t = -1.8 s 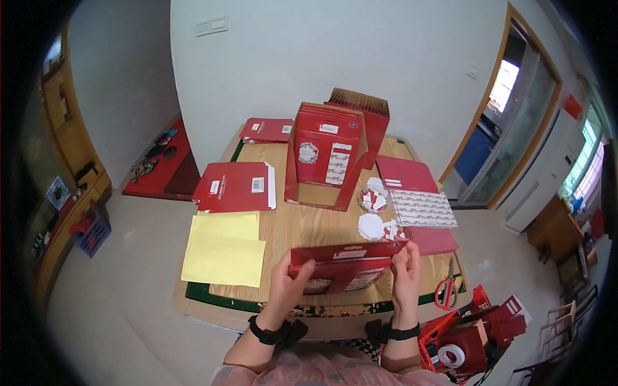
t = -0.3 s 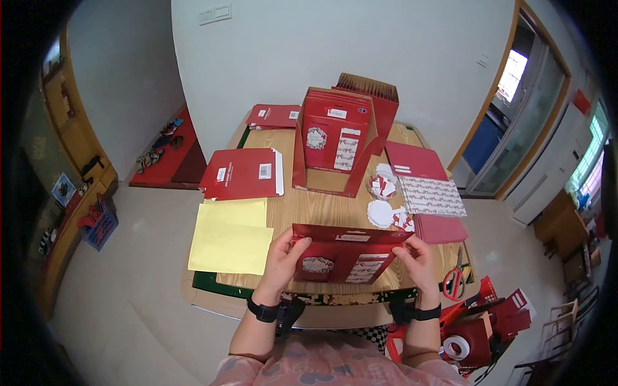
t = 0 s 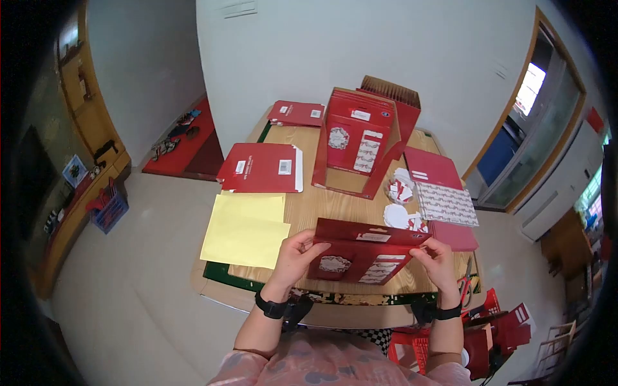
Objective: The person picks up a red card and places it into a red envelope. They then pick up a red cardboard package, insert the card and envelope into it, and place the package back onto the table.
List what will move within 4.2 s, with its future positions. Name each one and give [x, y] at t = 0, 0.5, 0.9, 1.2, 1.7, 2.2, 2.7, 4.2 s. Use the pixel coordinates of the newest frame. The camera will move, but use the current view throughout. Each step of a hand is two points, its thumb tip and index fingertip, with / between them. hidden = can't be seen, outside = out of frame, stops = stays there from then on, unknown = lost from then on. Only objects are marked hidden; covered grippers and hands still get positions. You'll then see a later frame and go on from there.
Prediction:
filled red cardboard package with card pictures: [365, 253] [379, 205] [396, 80] [382, 93] [383, 90] [371, 100] [358, 144] [358, 144]
left hand: [328, 245]/[330, 235] [285, 234]/[280, 218] [271, 248]/[272, 240] [263, 249]/[264, 241] [262, 249]/[263, 241] [264, 249]/[265, 242] [273, 250]/[275, 244] [288, 269]/[287, 256]
right hand: [411, 250]/[419, 255] [432, 207]/[434, 214] [435, 111]/[432, 115] [418, 107]/[417, 112] [426, 93]/[426, 99] [410, 99]/[412, 88] [405, 144]/[407, 128] [392, 380]/[372, 371]

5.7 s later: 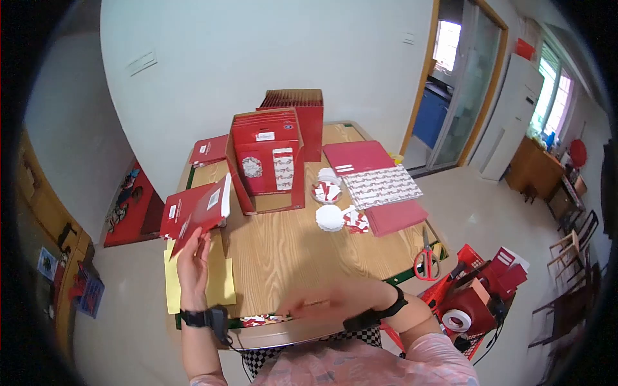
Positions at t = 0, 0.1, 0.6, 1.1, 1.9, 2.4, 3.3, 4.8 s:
flat red money wallet package with white flap: [201, 214] [200, 226] [255, 254] [291, 278] [284, 283] [287, 285] [296, 282] [319, 250]
left hand: [193, 238]/[200, 230] [197, 255]/[203, 244] [268, 309]/[276, 301] [243, 294]/[242, 280] [245, 297]/[240, 293] [246, 304]/[250, 295] [239, 300]/[247, 296] [254, 312]/[254, 309]
right hand: [301, 320]/[280, 311] [308, 278]/[297, 265] [318, 277]/[311, 263] [359, 287]/[353, 275] [345, 284]/[341, 273] [350, 281]/[346, 271] [350, 276]/[345, 262] [379, 258]/[380, 241]

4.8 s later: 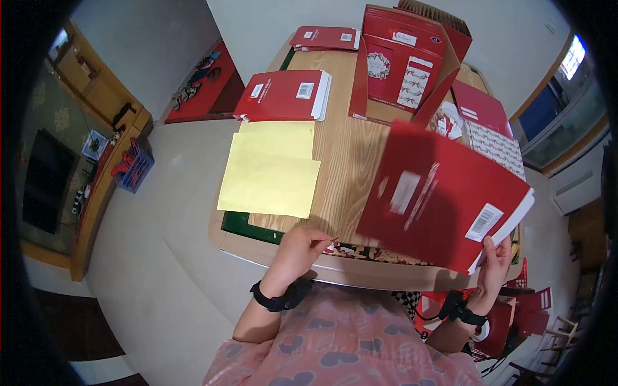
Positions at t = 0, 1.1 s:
flat red money wallet package with white flap: [441, 199] [429, 192]
left hand: [329, 241]/[329, 236] [331, 262]/[344, 239]

